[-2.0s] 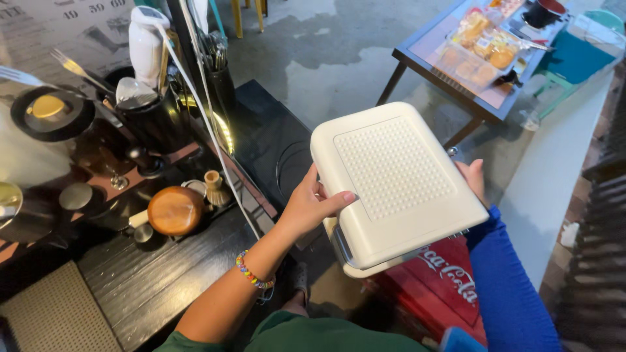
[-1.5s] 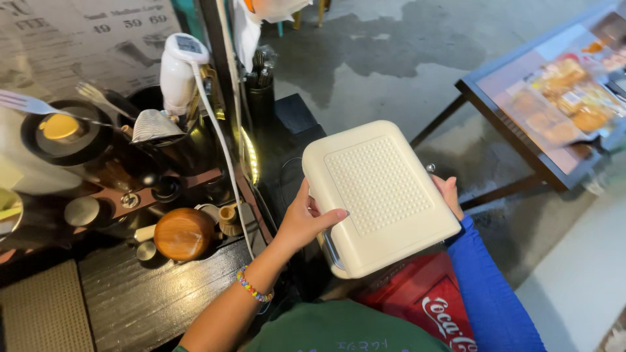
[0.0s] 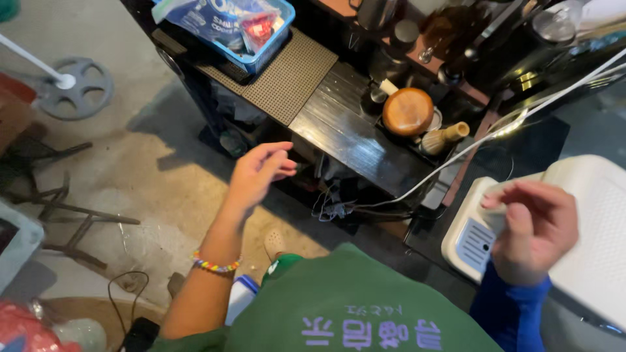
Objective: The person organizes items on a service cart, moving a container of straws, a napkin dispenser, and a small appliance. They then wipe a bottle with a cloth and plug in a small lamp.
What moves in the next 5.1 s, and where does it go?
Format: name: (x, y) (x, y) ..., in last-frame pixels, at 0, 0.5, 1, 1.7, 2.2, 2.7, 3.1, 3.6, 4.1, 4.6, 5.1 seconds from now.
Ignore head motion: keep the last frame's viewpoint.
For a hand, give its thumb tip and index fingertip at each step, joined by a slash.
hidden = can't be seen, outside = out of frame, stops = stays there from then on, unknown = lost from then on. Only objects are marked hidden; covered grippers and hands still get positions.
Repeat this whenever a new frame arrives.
round white LED lamp with cord: hidden hidden hidden hidden hidden hidden (357, 197) (356, 205) (346, 219) (316, 227) (315, 221)
left hand: (281, 154)/(289, 145) (268, 148)/(277, 144) (316, 130)/(321, 132) (337, 210)/(340, 210) (364, 203)/(366, 198) (367, 188)/(374, 192) (359, 177)/(366, 182) (357, 175)/(363, 184) (333, 207)/(323, 214) (302, 231)/(314, 226) (300, 234)/(296, 240)
right hand: (516, 203)/(522, 191) (416, 172)/(416, 162) (434, 193)/(432, 187) (344, 224)/(342, 222) (352, 204)/(359, 206) (345, 208)/(346, 208) (347, 218)/(347, 218) (341, 225)/(339, 222) (325, 225)/(323, 224) (299, 219)/(298, 219) (314, 260)/(308, 257)

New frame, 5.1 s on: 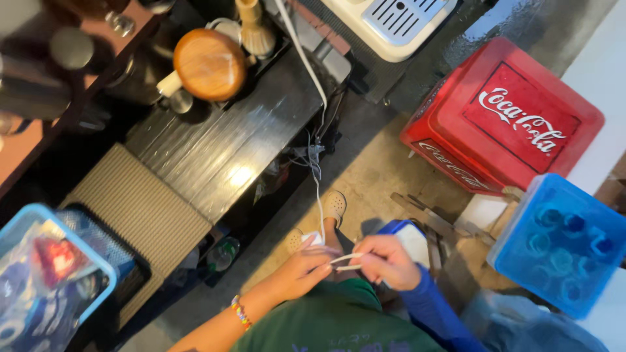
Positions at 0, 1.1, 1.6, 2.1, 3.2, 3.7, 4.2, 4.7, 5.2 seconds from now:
round white LED lamp with cord: (313, 243) hidden (357, 235) (355, 256) (378, 267) (379, 253) (410, 241) (432, 234) (459, 251)
left hand: (327, 269)/(332, 272) (363, 271)/(358, 272) (371, 253)/(373, 251) (341, 211)/(342, 207) (317, 178)/(316, 177) (305, 170)/(304, 166) (298, 188)/(297, 179) (336, 183)/(332, 178) (317, 185)/(317, 176)
right hand: (363, 258)/(357, 264) (370, 289)/(378, 254) (354, 255)/(359, 232) (371, 240)/(358, 244) (399, 257)/(380, 260) (409, 243)/(389, 244) (459, 219)/(429, 220) (484, 213)/(450, 212) (511, 234)/(479, 231)

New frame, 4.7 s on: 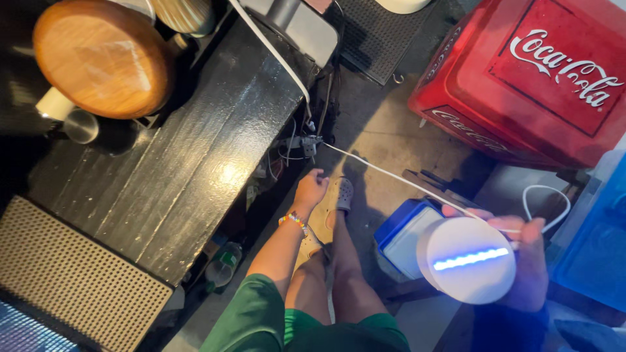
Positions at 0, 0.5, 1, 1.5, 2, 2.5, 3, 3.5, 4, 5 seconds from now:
round white LED lamp with cord: (468, 260) (512, 287) (517, 284) (415, 215) (375, 185) (378, 220) (382, 285) (380, 240) (357, 223) (359, 227)
left hand: (327, 178)/(321, 172) (305, 182)/(304, 170) (297, 178)/(296, 168) (300, 183)/(297, 183) (309, 179)/(305, 172) (322, 164)/(321, 165) (319, 169)/(320, 172) (284, 141)/(288, 141) (302, 150)/(307, 150) (311, 164)/(307, 151)
right hand: (541, 225)/(492, 230) (588, 255)/(542, 259) (542, 248)/(498, 243) (429, 205)/(419, 195) (399, 168)/(382, 164) (398, 195)/(378, 196) (394, 236)/(371, 259) (398, 208)/(377, 215) (358, 198)/(350, 203) (374, 193)/(357, 190)

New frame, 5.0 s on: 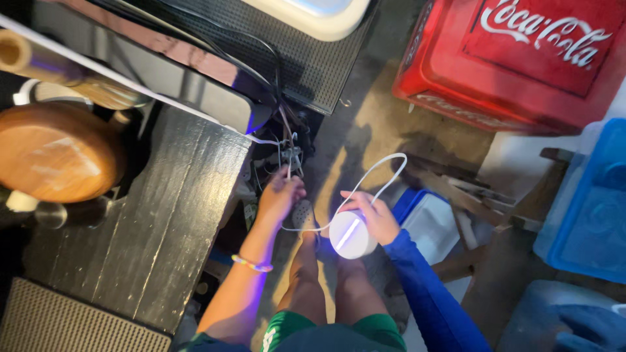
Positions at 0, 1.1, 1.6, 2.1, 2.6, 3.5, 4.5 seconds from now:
left hand: (295, 179)/(291, 166) (127, 150)/outside outside unknown

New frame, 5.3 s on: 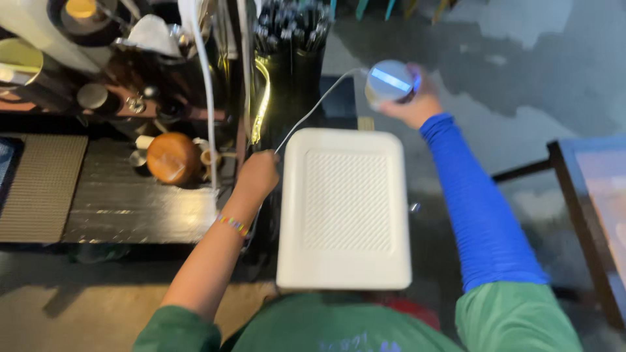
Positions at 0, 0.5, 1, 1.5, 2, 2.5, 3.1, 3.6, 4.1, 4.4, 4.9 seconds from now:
round white LED lamp with cord: (390, 83) (358, 90) (349, 89) (352, 88) (350, 91) (351, 82) stops
left hand: (272, 164)/(277, 160) (287, 180)/(282, 176) (291, 185)/(286, 181) (289, 188)/(285, 182) (287, 188)/(285, 181) (277, 185)/(276, 176) (216, 174)/(220, 176) (110, 184)/(127, 204) outside outside outside
right hand: (384, 108)/(408, 67) (356, 109)/(366, 73) (351, 106)/(355, 74) (349, 109)/(357, 75) (348, 112)/(356, 79) (357, 100)/(380, 63) (354, 252)/(364, 162) (222, 257)/(209, 192) (173, 247)/(154, 208) (131, 232)/(120, 198) (53, 239)/(49, 205)

